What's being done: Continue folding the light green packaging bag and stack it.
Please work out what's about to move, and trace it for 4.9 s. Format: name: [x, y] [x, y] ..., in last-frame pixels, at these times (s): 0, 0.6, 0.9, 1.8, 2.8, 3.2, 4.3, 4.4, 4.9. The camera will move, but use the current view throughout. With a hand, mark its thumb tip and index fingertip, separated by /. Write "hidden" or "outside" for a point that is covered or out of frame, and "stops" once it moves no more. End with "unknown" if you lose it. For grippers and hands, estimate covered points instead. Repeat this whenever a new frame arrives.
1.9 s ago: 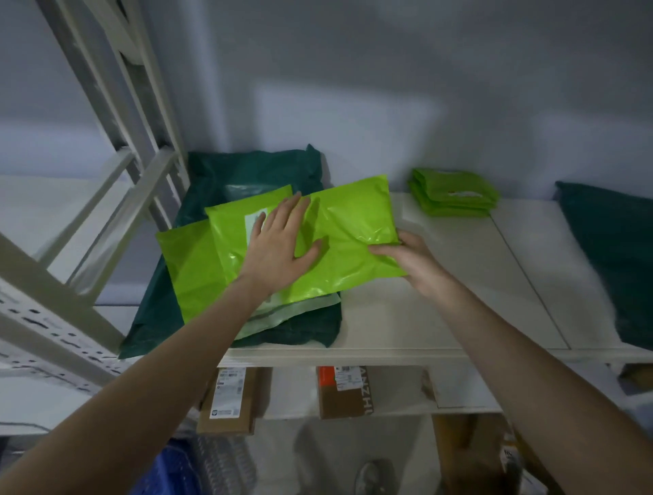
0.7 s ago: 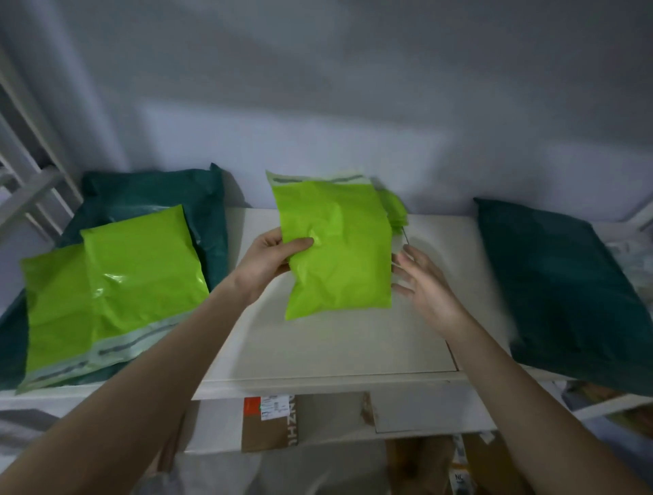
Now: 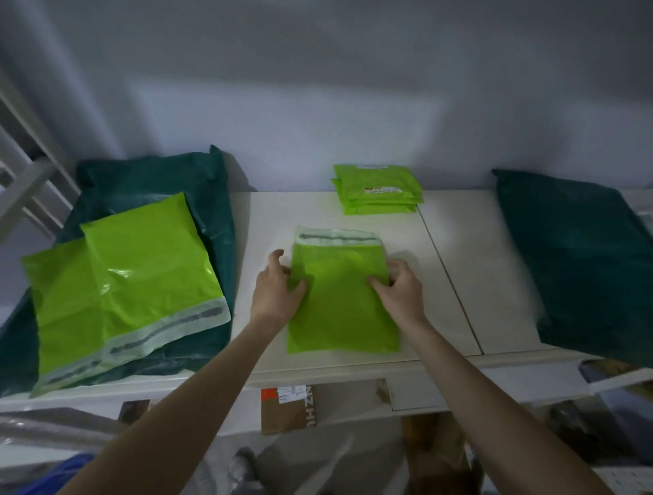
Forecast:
light green mailer bag: [341, 292] [336, 290] [336, 291] [339, 285] [343, 286] [342, 286] [340, 278] [342, 281] [344, 293]
left hand: [305, 277]/[283, 251] [333, 303]/[326, 273] [335, 307]/[324, 271] [331, 259]/[334, 233] [329, 240]/[299, 213] [302, 271]/[285, 253] [284, 246]/[309, 256] [295, 250]/[310, 251] [315, 273]/[305, 254]
right hand: [368, 276]/[380, 262] [341, 304]/[345, 275] [339, 303]/[346, 276] [336, 258]/[338, 233] [358, 244]/[380, 221] [372, 271]/[390, 253] [397, 250]/[381, 254] [402, 244]/[382, 255] [369, 286]/[381, 260]

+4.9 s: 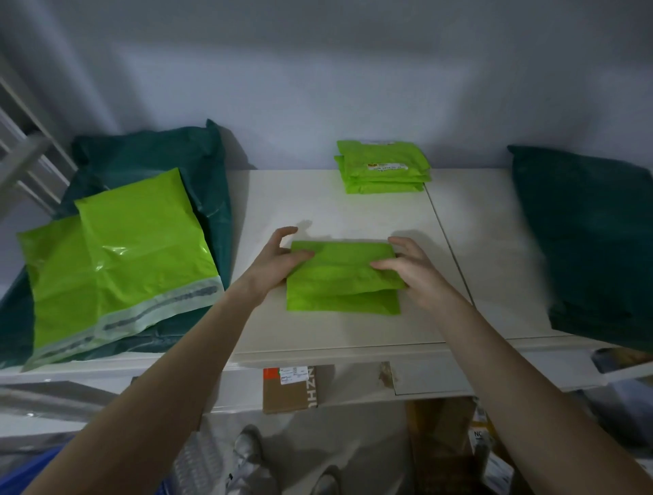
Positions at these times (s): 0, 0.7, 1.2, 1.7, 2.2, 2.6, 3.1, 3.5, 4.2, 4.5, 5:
light green mailer bag: [343, 274] [345, 276] [346, 275] [344, 275] [350, 270] [360, 255] [365, 252] stops
left hand: [312, 252]/[303, 233] [313, 277]/[310, 249] [316, 285]/[309, 251] [304, 270]/[300, 241] [331, 266]/[327, 238] [345, 251]/[343, 228] [308, 276]/[313, 250] [321, 296]/[326, 263] [339, 289]/[328, 262] stops
right hand: [369, 267]/[383, 241] [371, 282]/[385, 255] [374, 283]/[380, 250] [376, 280]/[380, 253] [340, 266]/[344, 241] [352, 256]/[359, 229] [336, 278]/[338, 265] [329, 295]/[333, 278] [345, 286]/[352, 275] [362, 286]/[372, 276] [388, 286]/[399, 278]

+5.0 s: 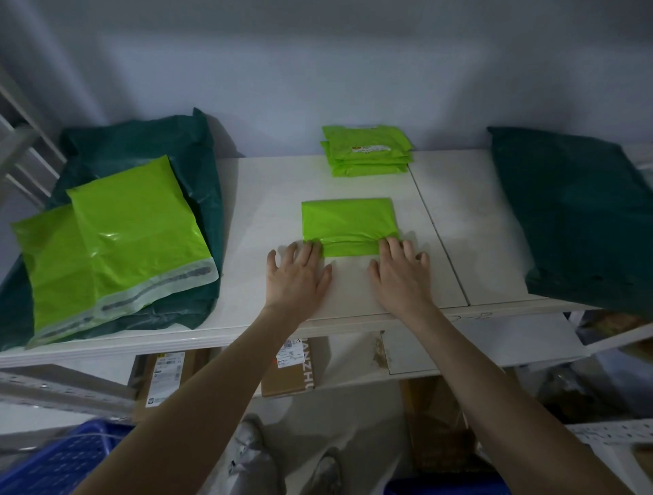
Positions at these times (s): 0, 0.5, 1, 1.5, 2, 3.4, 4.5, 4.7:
light green mailer bag: [350, 227] [349, 226] [345, 227] [349, 207] [367, 132] stops
left hand: [328, 265]/[316, 239] [330, 265]/[311, 242] [308, 244]/[305, 237] [318, 223]/[320, 209] [340, 146]/[335, 131] [355, 168]/[358, 127] [185, 231]/[180, 186] [150, 245]/[137, 199]
right hand: [375, 260]/[385, 253] [385, 263]/[396, 265] [378, 240]/[393, 240] [390, 222]/[394, 208] [396, 140]/[399, 137] [376, 160]/[380, 128] [232, 213]/[237, 171] [183, 229]/[193, 189]

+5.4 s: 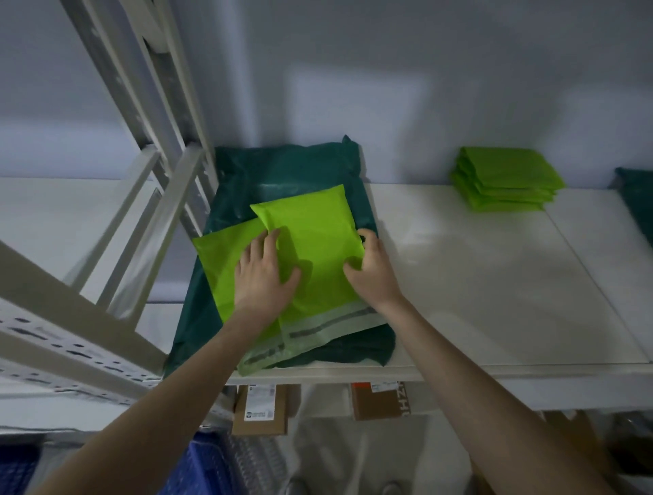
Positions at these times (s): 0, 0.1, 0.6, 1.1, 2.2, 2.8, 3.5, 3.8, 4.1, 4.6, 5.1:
light green mailer bag: [317, 265] [327, 261] [433, 258] [510, 295] [506, 304] [519, 301] [503, 296] [497, 296] [513, 285] [511, 278] [509, 283]
left hand: [298, 264]/[273, 226] [305, 259]/[289, 218] [399, 249]/[402, 215] [484, 281]/[472, 248] [515, 260]/[503, 239] [513, 267]/[501, 237] [487, 284]/[505, 269] [509, 283]/[496, 250] [503, 275]/[495, 230] [496, 256]/[473, 224] [518, 298]/[496, 267]
right hand: [346, 262]/[356, 231] [358, 258]/[367, 228] [473, 267]/[474, 237] [550, 298]/[556, 272] [524, 261]/[513, 238] [543, 278]/[541, 254] [535, 276]/[518, 238] [497, 262]/[479, 223] [502, 260]/[504, 251] [532, 266]/[545, 265] [526, 298]/[502, 270]

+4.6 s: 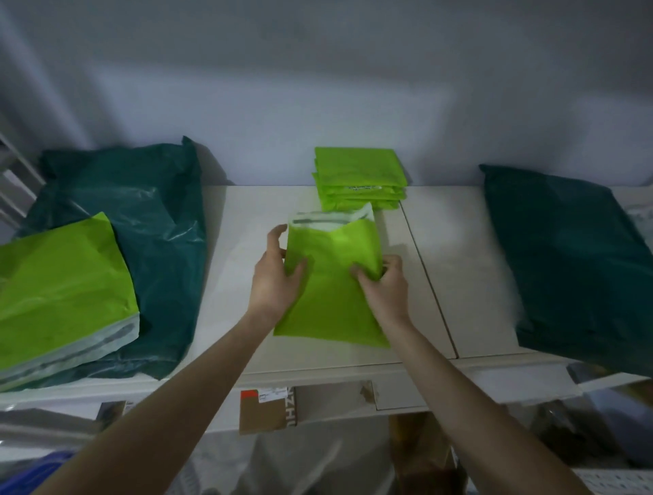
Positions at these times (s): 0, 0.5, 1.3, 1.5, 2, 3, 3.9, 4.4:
light green mailer bag: [332, 278] [330, 283] [326, 288] [325, 287] [325, 288] [328, 269] [325, 291] [326, 298]
left hand: [305, 255]/[285, 223] [319, 298]/[324, 267] [323, 250]/[327, 224] [322, 248]/[314, 216] [294, 243]/[271, 213] [275, 241]/[292, 244] [295, 270]/[293, 257] [287, 288]/[295, 280]
right hand: [352, 265]/[372, 263] [329, 298]/[332, 270] [329, 247]/[332, 225] [329, 245]/[339, 220] [363, 249]/[384, 230] [381, 248]/[367, 252] [357, 289]/[370, 270] [361, 313]/[362, 293]

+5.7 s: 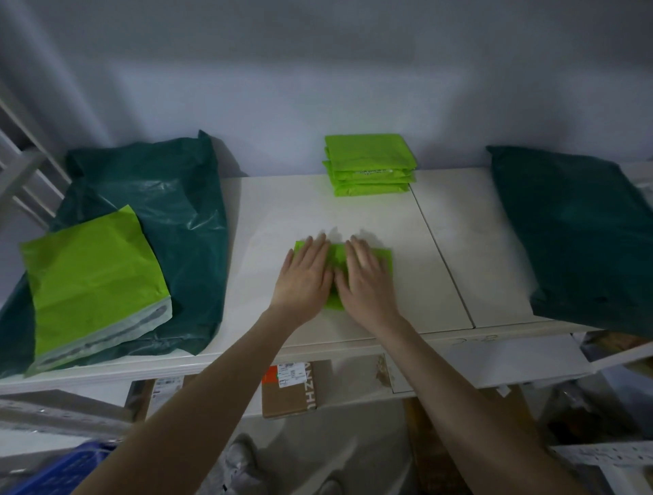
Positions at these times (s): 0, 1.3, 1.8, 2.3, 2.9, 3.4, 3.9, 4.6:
light green mailer bag: [343, 276] [343, 241] [348, 242] [347, 242] stops
left hand: [326, 263]/[325, 235] [303, 230]/[301, 209] [308, 279]/[314, 251] [320, 272]/[320, 244] [327, 275]/[325, 246] [332, 273]/[326, 247] [335, 275]/[324, 250] [314, 257]/[298, 244]
right hand: [339, 266]/[347, 242] [352, 239]/[347, 216] [311, 278]/[316, 268] [325, 273]/[329, 267] [356, 280]/[364, 266] [379, 283]/[384, 271] [382, 287]/[393, 283] [383, 268]/[394, 263]

